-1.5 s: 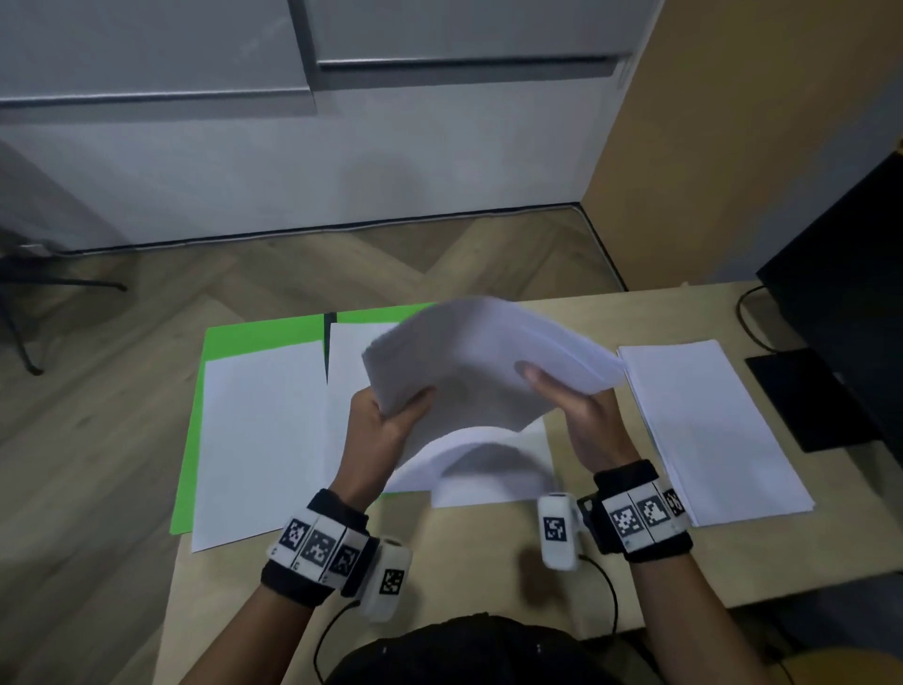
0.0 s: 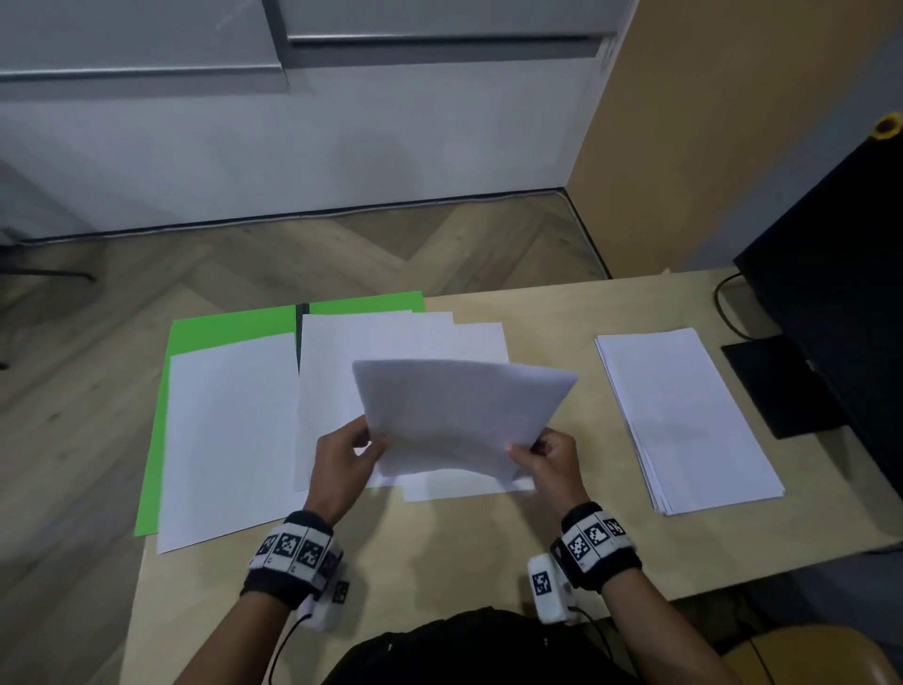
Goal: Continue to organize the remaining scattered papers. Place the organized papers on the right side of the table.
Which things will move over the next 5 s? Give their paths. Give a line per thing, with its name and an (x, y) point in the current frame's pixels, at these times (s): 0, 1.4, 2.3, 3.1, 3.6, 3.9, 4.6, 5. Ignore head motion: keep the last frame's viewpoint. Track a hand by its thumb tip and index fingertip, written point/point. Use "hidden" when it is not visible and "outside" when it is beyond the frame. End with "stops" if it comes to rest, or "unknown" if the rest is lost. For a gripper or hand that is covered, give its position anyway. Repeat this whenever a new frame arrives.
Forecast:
bundle of white papers: (459, 414) (702, 414) (709, 408) hidden hidden hidden hidden hidden
white paper sheets: (477, 346) (477, 346) (477, 346) (465, 402) (458, 395) (450, 421) (480, 461) (481, 455)
white paper sheet: (409, 342) (409, 342) (409, 342) (409, 342) (409, 342) (409, 342) (409, 342) (406, 387)
left hand: (386, 442)/(396, 429) (632, 425)/(633, 424) (546, 416)/(538, 403) (447, 439)/(401, 420) (428, 416)/(424, 389) (385, 416)/(385, 421) (399, 445)/(352, 433) (371, 446)/(350, 429)
right hand: (502, 448)/(510, 447) (735, 419)/(741, 404) (649, 423)/(645, 413) (503, 462)/(494, 435) (499, 417)/(512, 403) (485, 419)/(480, 405) (525, 458)/(524, 444) (523, 452)/(522, 437)

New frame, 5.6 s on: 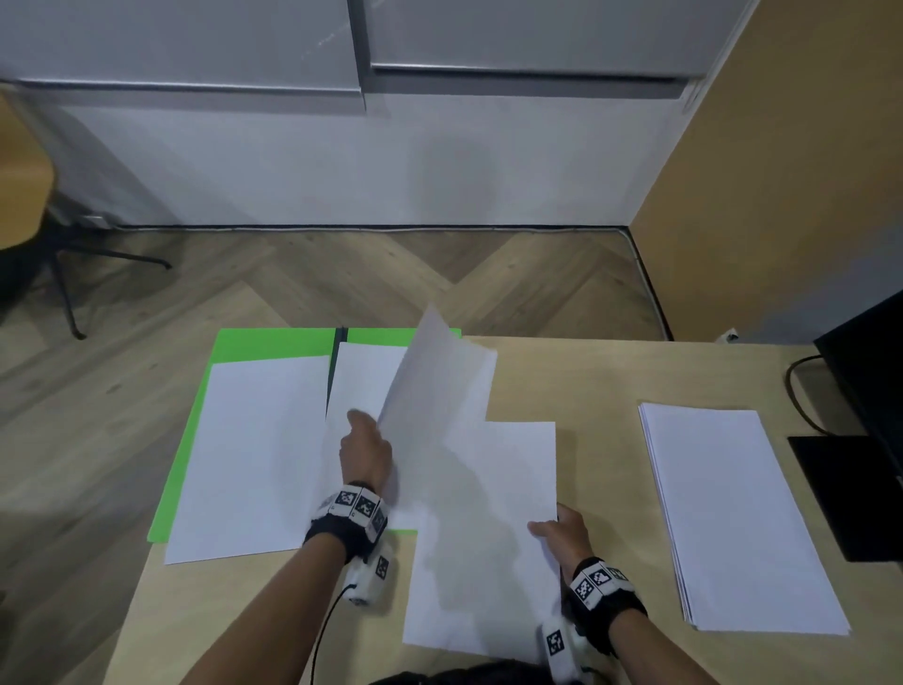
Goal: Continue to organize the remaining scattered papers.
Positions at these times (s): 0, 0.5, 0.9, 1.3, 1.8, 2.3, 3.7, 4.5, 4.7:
white paper sheets: (484, 537) (466, 540) (473, 511) (466, 509) (468, 513) (467, 514) (466, 514) (459, 516) (456, 523)
white paper sheet: (430, 407) (460, 340) (465, 498) hidden hidden hidden hidden hidden hidden
white paper sheet: (361, 395) (361, 395) (361, 395) (361, 395) (390, 432) (375, 305) (467, 511) hidden hidden
white paper sheet: (254, 456) (254, 456) (254, 456) (254, 456) (254, 456) (254, 456) (261, 452) (272, 381) (326, 332)
left hand: (368, 443)/(369, 430) (371, 384)/(372, 385) (389, 508)/(386, 511) (395, 480)/(373, 462) (342, 483)/(329, 459) (330, 362)/(334, 352) (262, 489)/(176, 484) (260, 416)/(248, 402) (310, 385)/(298, 366)
right hand: (531, 528)/(531, 513) (509, 520)/(507, 511) (525, 474)/(519, 481) (510, 503)/(521, 488) (515, 507)/(530, 488) (519, 510)/(531, 495) (523, 520)/(537, 497) (509, 502)/(522, 498) (510, 509)/(527, 504)

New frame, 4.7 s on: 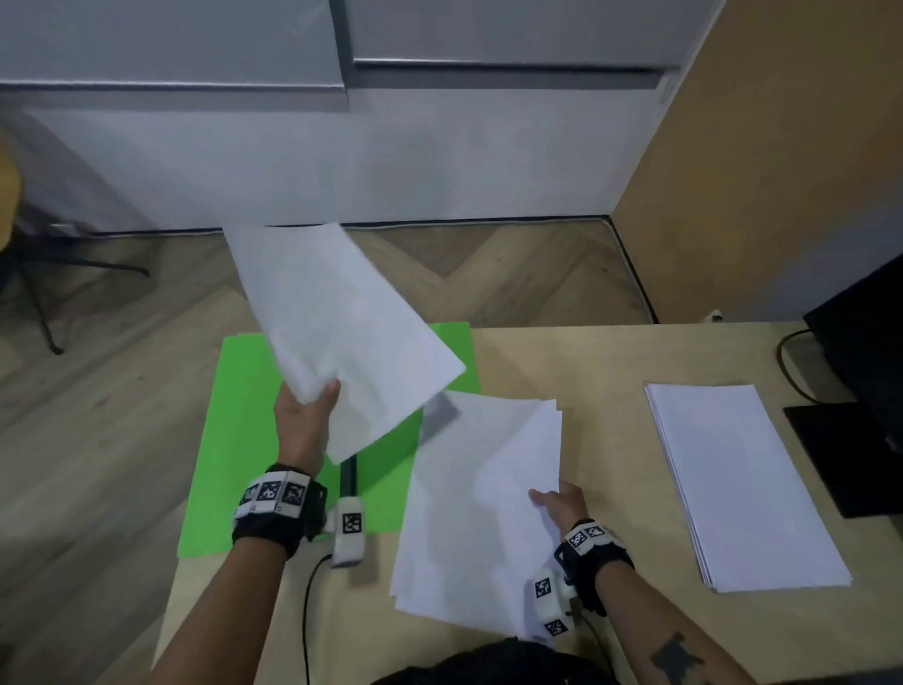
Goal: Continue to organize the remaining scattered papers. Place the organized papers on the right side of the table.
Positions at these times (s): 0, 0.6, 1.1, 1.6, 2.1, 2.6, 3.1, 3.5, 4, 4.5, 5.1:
white paper sheets: (483, 511) (494, 514) (539, 397) (676, 376) (615, 441) (597, 473) (605, 450) (724, 434) (748, 488) (739, 485) hidden
white paper sheet: (346, 332) (501, 511) hidden hidden hidden hidden hidden hidden hidden hidden hidden
left hand: (335, 385)/(319, 367) (446, 525)/(437, 506) (486, 412)/(454, 376) (601, 394)/(618, 360) (573, 440)/(566, 412) (537, 478)/(522, 474) (517, 458)/(530, 456) (652, 442)/(651, 440) (694, 487)/(693, 485) (675, 472)/(661, 460) (465, 472)/(446, 454)
right hand: (534, 494)/(547, 489) (531, 484)/(536, 486) (592, 434)/(589, 422) (710, 405)/(726, 376) (662, 442)/(670, 423) (631, 498)/(647, 476) (652, 500)/(660, 496) (782, 467)/(776, 446) (802, 499)/(794, 476) (783, 474)/(779, 448) (543, 487)/(534, 459)

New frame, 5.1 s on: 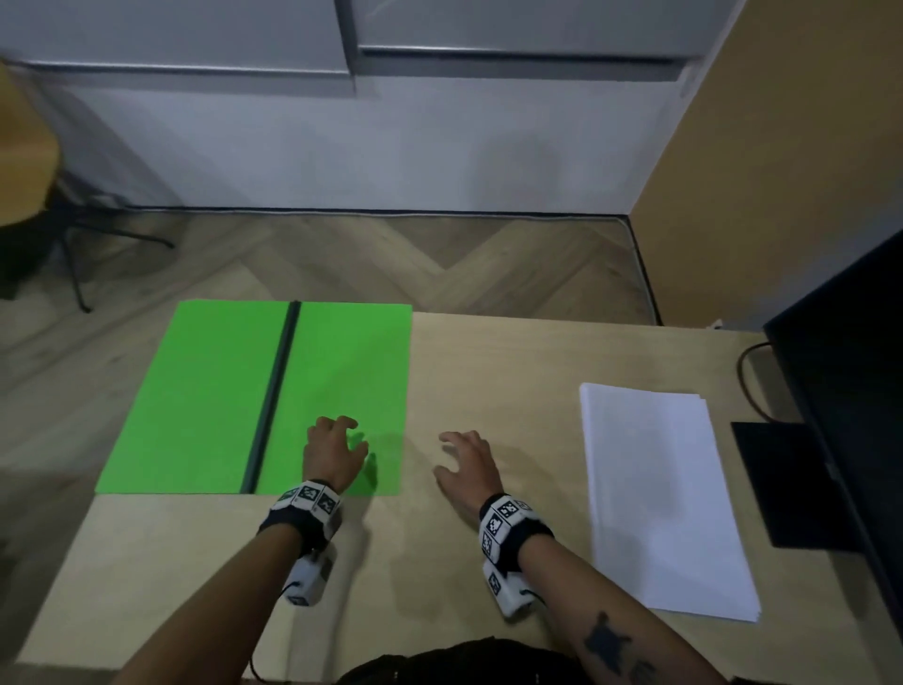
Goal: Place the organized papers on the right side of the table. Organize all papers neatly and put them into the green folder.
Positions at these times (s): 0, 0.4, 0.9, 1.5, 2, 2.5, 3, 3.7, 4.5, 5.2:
thick stack of white papers: (665, 494) (665, 494) (665, 494) (665, 494) (665, 494) (694, 489) (709, 489) (712, 485) (730, 486) (847, 440)
open green folder: (274, 393) (274, 395) (330, 425) (392, 463) stops
left hand: (368, 447)/(355, 428) (291, 453)/(271, 417) (344, 494)/(340, 453) (387, 531)/(409, 496) (555, 492)/(542, 465) (622, 485)/(579, 472) (624, 487)/(591, 459) (641, 469)/(602, 458) (670, 462)/(647, 438) (672, 415)/(677, 399)
right hand: (440, 470)/(440, 443) (350, 471)/(362, 428) (410, 508)/(415, 466) (483, 556)/(488, 504) (647, 491)/(661, 463) (680, 503)/(719, 485) (680, 502)/(722, 487) (681, 502)/(721, 487) (677, 504)/(722, 485) (759, 441)/(741, 418)

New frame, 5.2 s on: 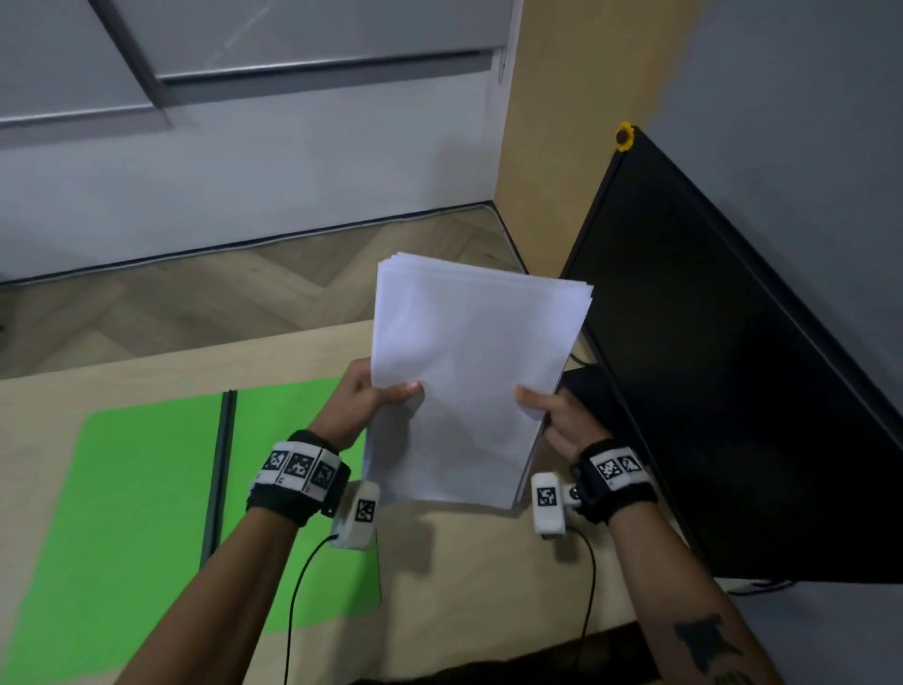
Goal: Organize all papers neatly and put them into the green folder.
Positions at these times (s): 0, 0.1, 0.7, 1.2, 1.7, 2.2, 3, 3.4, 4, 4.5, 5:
thick stack of white papers: (468, 381) (456, 365) (391, 422) (391, 406) (373, 417) (351, 335) (327, 394) (339, 417) (315, 412) (287, 392) (312, 394)
left hand: (418, 390)/(423, 373) (404, 378)/(405, 366) (349, 425)/(345, 392) (357, 405)/(351, 370) (334, 432)/(325, 383) (298, 369)/(269, 330) (285, 431)/(266, 391) (302, 456)/(292, 430) (261, 411)/(260, 395) (211, 372)/(201, 353) (215, 374)/(205, 358)
right hand: (506, 392)/(506, 374) (498, 370)/(496, 357) (443, 412)/(445, 403) (436, 393)/(446, 374) (418, 405)/(425, 384) (409, 359)/(428, 322) (374, 417)/(381, 392) (379, 436)/(390, 418) (359, 394)/(371, 385) (402, 380)/(420, 366) (399, 366)/(421, 352)

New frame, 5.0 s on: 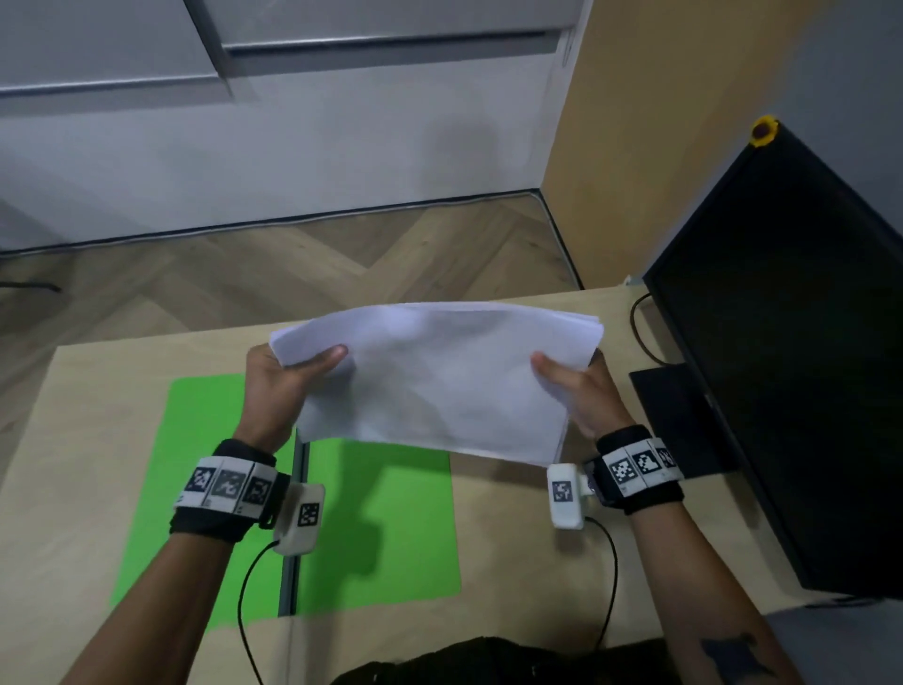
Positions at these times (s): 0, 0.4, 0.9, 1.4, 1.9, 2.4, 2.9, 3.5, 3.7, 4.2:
thick stack of white papers: (440, 379) (451, 395) (448, 407) (446, 401) (443, 413) (443, 416) (441, 408) (440, 412) (444, 411) (434, 417)
left hand: (344, 353)/(338, 337) (366, 396)/(364, 376) (363, 401)/(359, 385) (368, 411)/(363, 387) (364, 428)/(359, 403) (368, 427)/(362, 406) (361, 427)/(354, 395) (350, 415)/(347, 399) (352, 401)/(358, 379) (494, 411)/(493, 395)
right hand: (526, 357)/(535, 342) (525, 401)/(538, 386) (519, 413)/(529, 401) (520, 406)/(530, 390) (513, 421)/(522, 403) (511, 428)/(521, 408) (511, 423)/(522, 396) (506, 428)/(518, 406) (506, 428)/(518, 404) (508, 436)/(517, 415)

